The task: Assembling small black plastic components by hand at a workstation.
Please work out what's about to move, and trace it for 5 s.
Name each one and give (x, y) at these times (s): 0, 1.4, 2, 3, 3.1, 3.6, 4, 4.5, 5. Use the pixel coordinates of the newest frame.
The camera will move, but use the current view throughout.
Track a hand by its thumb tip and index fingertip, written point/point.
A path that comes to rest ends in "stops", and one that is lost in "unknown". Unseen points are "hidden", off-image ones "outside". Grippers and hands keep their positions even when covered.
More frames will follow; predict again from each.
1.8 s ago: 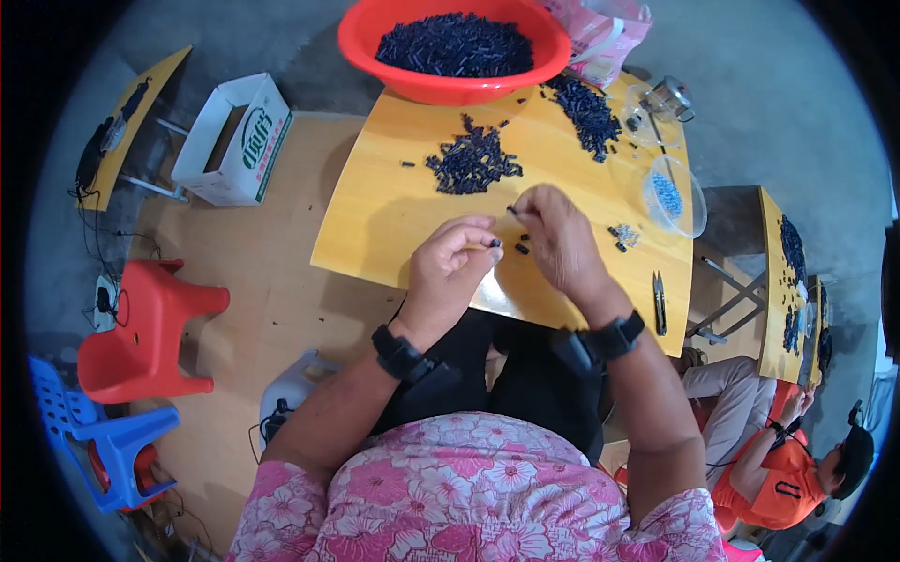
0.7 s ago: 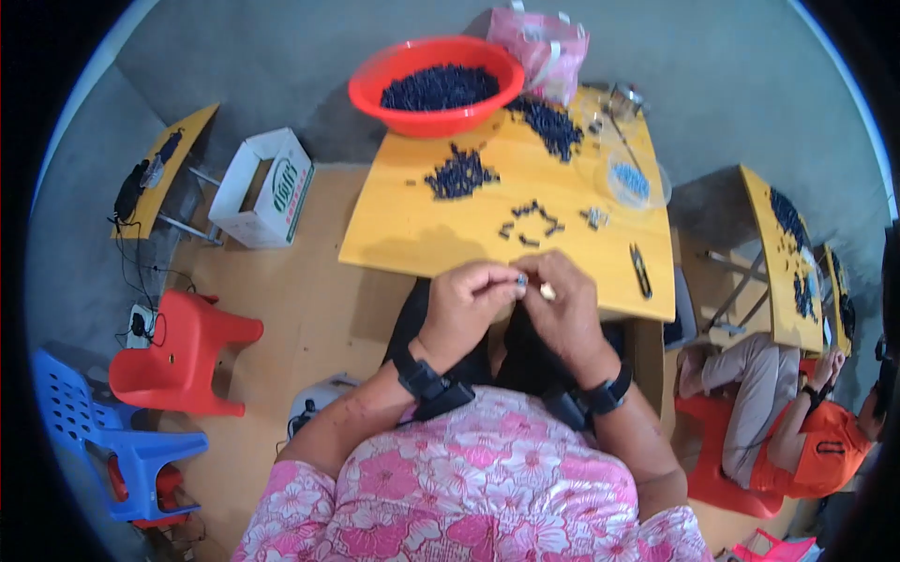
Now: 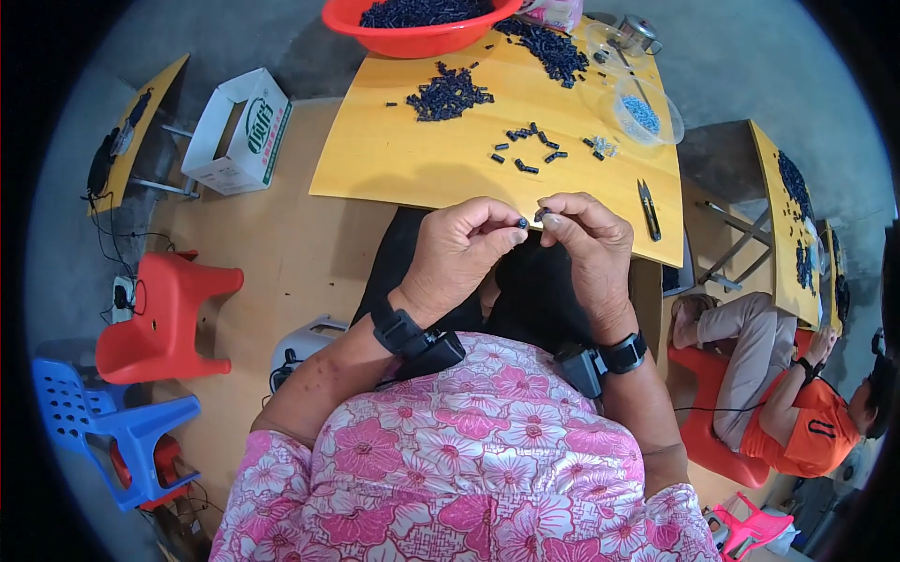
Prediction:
small black plastic cylinder: (522, 222) (516, 228) (513, 230) (477, 198) (478, 198) hidden hidden hidden (473, 207)
small black plastic insert: (540, 215) (522, 226) (517, 230) hidden hidden hidden hidden hidden hidden
left hand: (514, 235)/(516, 225) (510, 237)/(514, 234) (504, 237)/(507, 230) (468, 200)/(468, 196) (468, 201)/(468, 197) (465, 203)/(464, 191) (467, 195)/(461, 181) (465, 197)/(461, 181) (472, 214)/(472, 217)
right hand: (545, 222)/(541, 207) (540, 233)/(523, 220) (530, 233)/(518, 222) (485, 155)/(479, 151) (482, 148)/(475, 141) (409, 156)/(409, 136) (399, 180)/(409, 155) (399, 189)/(408, 163) (491, 194)/(477, 171)

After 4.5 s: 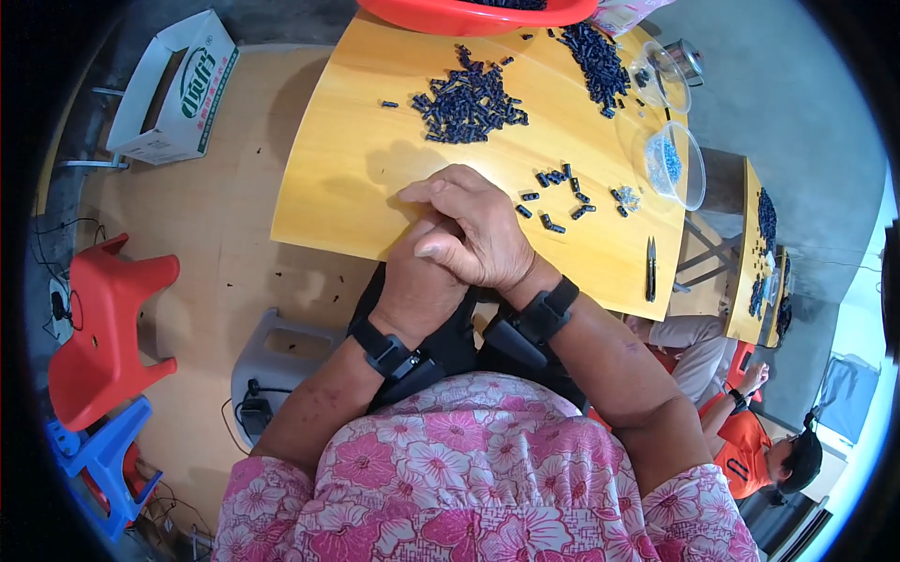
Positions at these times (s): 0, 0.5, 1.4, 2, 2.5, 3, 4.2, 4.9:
small black plastic cylinder: hidden (494, 272) (585, 316) hidden hidden hidden hidden hidden
small black plastic cylinder: (529, 197) (529, 197) (529, 197) (529, 197) (529, 197) (530, 196) (623, 250) (627, 306)
left hand: (477, 245)/(474, 222) (492, 282)/(489, 282) (542, 334)/(546, 320) (500, 286)/(504, 281) (470, 235)/(473, 229) (475, 244)/(477, 239) (555, 292)/(566, 289) (503, 278)/(514, 273)
right hand: (413, 257)/(412, 197) (518, 261)/(507, 232) (575, 331)/(588, 308) (603, 339)/(608, 328) (565, 236)/(562, 227) (536, 204)/(533, 196) (615, 254)/(614, 247) (619, 301)/(623, 295)

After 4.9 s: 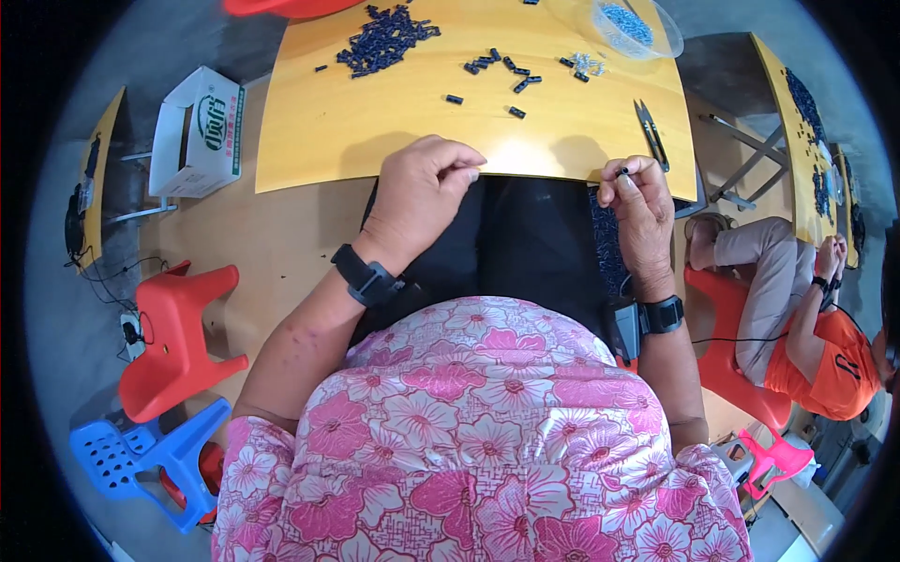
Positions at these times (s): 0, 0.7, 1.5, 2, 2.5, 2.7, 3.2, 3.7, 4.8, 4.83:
small black plastic cylinder: (622, 173) (584, 179) (567, 191) (527, 193) (516, 184) (500, 176) (477, 162) (457, 137) stops
left hand: (465, 175)/(474, 166) (484, 259)/(473, 244) (501, 236)/(498, 235) (513, 196)/(517, 200) (508, 184)/(507, 196) (495, 183)/(497, 191) (474, 180)/(473, 174) (452, 155)/(449, 145) stops
right hand: (619, 175)/(621, 168) (584, 183)/(585, 177) (566, 195)/(564, 189) (526, 201)/(528, 191) (521, 194)/(514, 183) (513, 186)/(504, 175) (489, 174)/(482, 163) (612, 99)/(614, 95) (608, 105)/(609, 98) (608, 106)/(610, 100)

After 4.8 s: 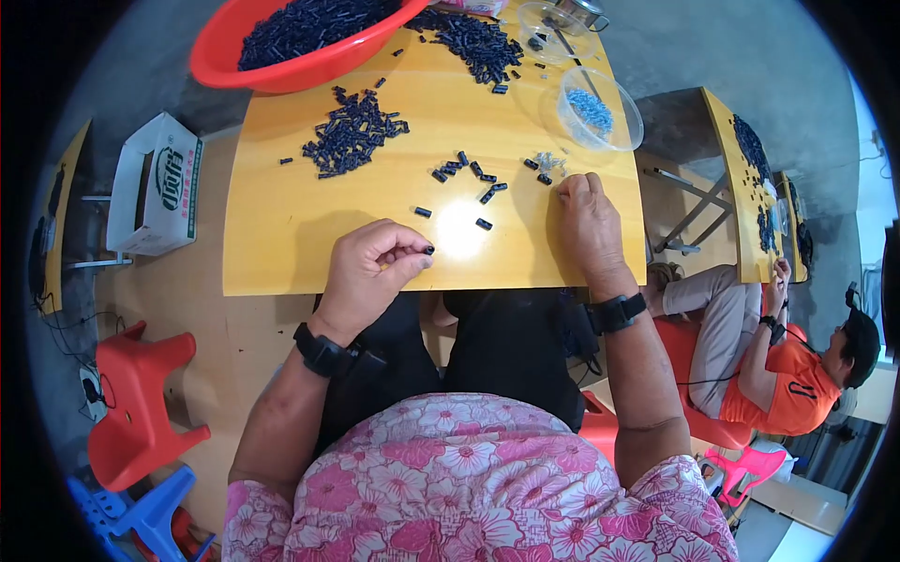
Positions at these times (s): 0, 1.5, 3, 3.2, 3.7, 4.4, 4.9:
small black plastic cylinder: (429, 250) (444, 244) stops
left hand: (419, 260)/(418, 253) (439, 255)/(433, 248) stops
right hand: (565, 197)/(567, 190) (462, 243)/(450, 233) (458, 239)/(446, 229) (462, 235)/(452, 217) (449, 252)/(431, 239) (453, 237)/(436, 220) (458, 237)/(443, 220)

